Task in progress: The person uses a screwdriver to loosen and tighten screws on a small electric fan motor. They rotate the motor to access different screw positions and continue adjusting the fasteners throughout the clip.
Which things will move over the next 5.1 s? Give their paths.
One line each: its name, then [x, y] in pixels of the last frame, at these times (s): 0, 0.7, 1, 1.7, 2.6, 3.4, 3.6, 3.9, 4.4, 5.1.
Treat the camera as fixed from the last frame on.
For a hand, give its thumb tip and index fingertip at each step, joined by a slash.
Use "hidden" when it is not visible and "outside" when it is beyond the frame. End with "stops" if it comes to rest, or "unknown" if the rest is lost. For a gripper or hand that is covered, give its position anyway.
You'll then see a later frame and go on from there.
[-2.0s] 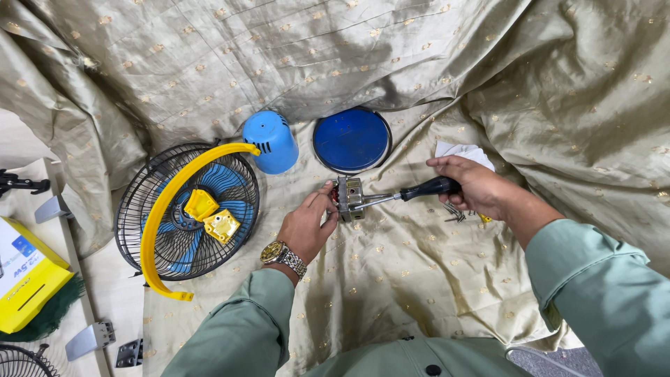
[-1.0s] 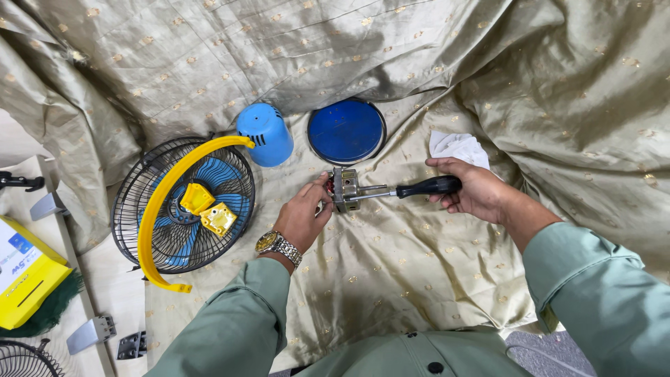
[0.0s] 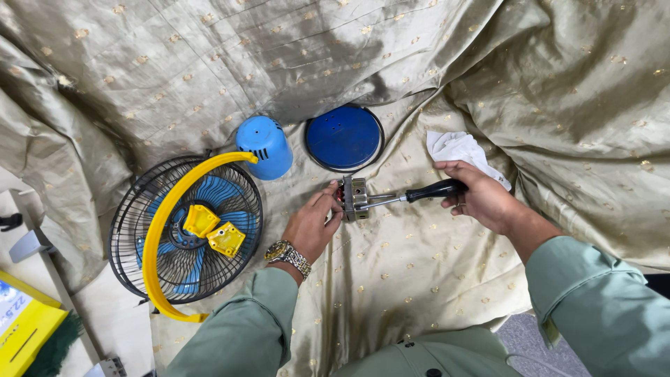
left hand: [339, 214]/[333, 210] [340, 213]/[335, 209] [339, 214]/[334, 210] [338, 211]/[338, 182] stops
right hand: [454, 173]/[438, 169] [451, 180]/[440, 177] [457, 184]/[445, 166] [456, 178]/[437, 180] [454, 192]/[444, 165] [459, 183]/[443, 180] [454, 187]/[439, 177] [450, 186]/[439, 172] [455, 188]/[439, 166] [455, 182]/[445, 172]

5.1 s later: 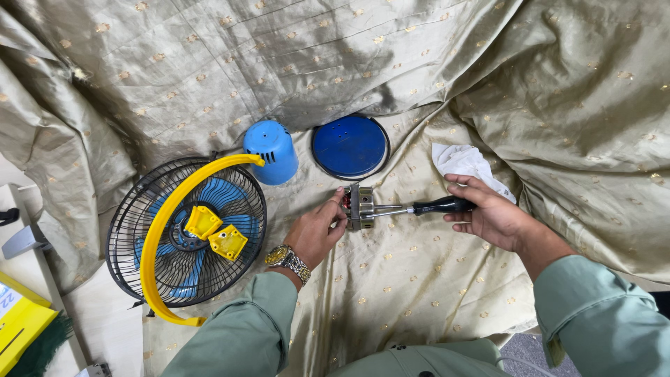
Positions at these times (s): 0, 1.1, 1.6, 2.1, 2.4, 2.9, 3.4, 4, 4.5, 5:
black-handled screwdriver: [421, 208] [419, 204] [418, 202] [420, 203] [420, 207] [419, 205] [419, 203] [419, 206] [440, 202] [447, 203]
left hand: [343, 224]/[343, 189] [343, 223]/[340, 188] [343, 223]/[340, 189] [342, 224]/[340, 188] [342, 224]/[340, 188] [341, 223]/[339, 188] [341, 223]/[339, 188] [340, 224]/[338, 189] [338, 219]/[332, 215] [347, 219]/[353, 206]
right hand: [459, 191]/[449, 182] [455, 192]/[445, 172] [458, 190]/[446, 171] [458, 195]/[448, 166] [456, 182]/[442, 186] [456, 182]/[440, 180] [458, 192]/[443, 169] [458, 198]/[445, 174] [477, 190]/[469, 174] [486, 202]/[479, 191]

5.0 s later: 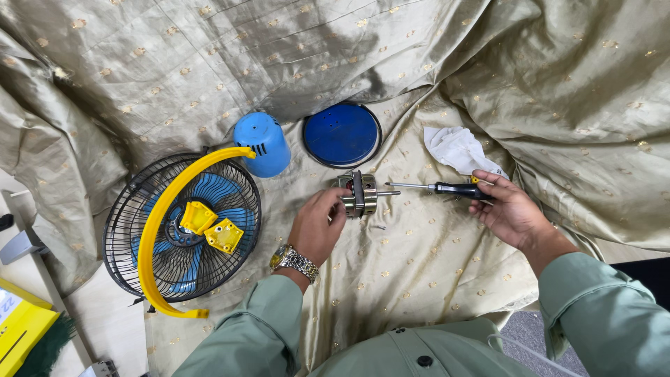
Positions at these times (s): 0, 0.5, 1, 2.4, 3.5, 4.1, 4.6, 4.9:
black-handled screwdriver: [441, 187] [426, 196] [433, 209] [433, 209] [433, 209] [433, 209] [422, 217] [432, 216]
left hand: [341, 208]/[347, 195] [374, 274]/[393, 261] [370, 258]/[376, 249] [382, 200]/[382, 190] [352, 186]/[342, 176] [354, 195]/[342, 171] [360, 224]/[349, 168] [364, 218]/[357, 169]
right hand: [482, 185]/[475, 174] [436, 221]/[435, 200] [396, 237]/[398, 231] [389, 211]/[387, 203] [396, 191]/[394, 183] [387, 196]/[377, 177] [434, 217]/[430, 204] [456, 231]/[449, 211]

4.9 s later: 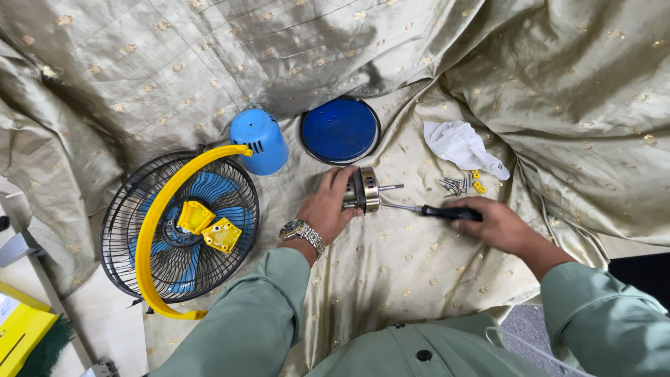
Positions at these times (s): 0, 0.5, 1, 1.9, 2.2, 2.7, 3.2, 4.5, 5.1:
black-handled screwdriver: [430, 210] [436, 180] [421, 190] [420, 187] [420, 186] [418, 180] [417, 183] [411, 187] [410, 185]
left hand: [361, 215]/[353, 166] [350, 202]/[347, 194] [351, 201]/[347, 195] [350, 201]/[347, 196] [350, 203]/[347, 198] stops
right hand: [453, 226]/[446, 207] [486, 166]/[479, 169] [463, 177]/[456, 183] [460, 165]/[447, 165] [466, 173]/[454, 151] [466, 166]/[456, 144] [460, 160]/[455, 141] [464, 161]/[453, 156] [469, 148]/[447, 154]

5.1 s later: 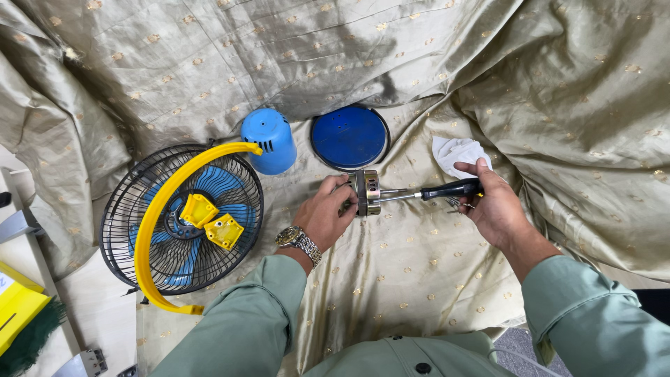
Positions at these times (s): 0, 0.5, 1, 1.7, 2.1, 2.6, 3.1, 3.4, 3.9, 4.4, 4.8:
right hand: [479, 163]/[455, 167] [485, 165]/[465, 161] [474, 173]/[463, 163] [466, 170]/[455, 157] [470, 171]/[459, 163] [474, 169]/[458, 165] [469, 179]/[459, 161] [470, 184]/[461, 169] [467, 175]/[454, 184] [467, 177]/[461, 173] [470, 180]/[469, 178]

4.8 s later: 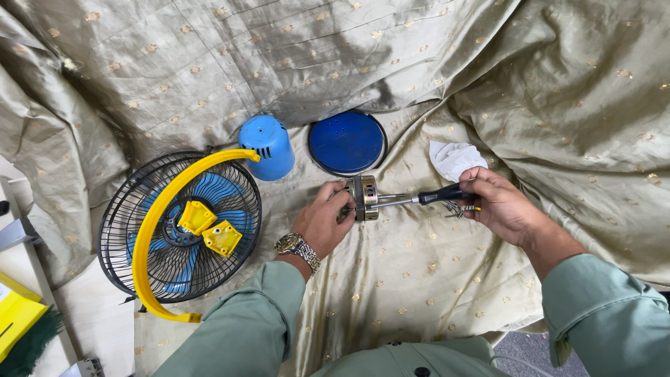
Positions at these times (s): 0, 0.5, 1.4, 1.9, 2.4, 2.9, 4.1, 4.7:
right hand: [467, 185]/[465, 183] [461, 180]/[457, 188] [470, 171]/[453, 179] [461, 176]/[450, 176] [461, 187]/[449, 172] [459, 180]/[453, 163] [466, 178]/[457, 169] [465, 192]/[455, 170]

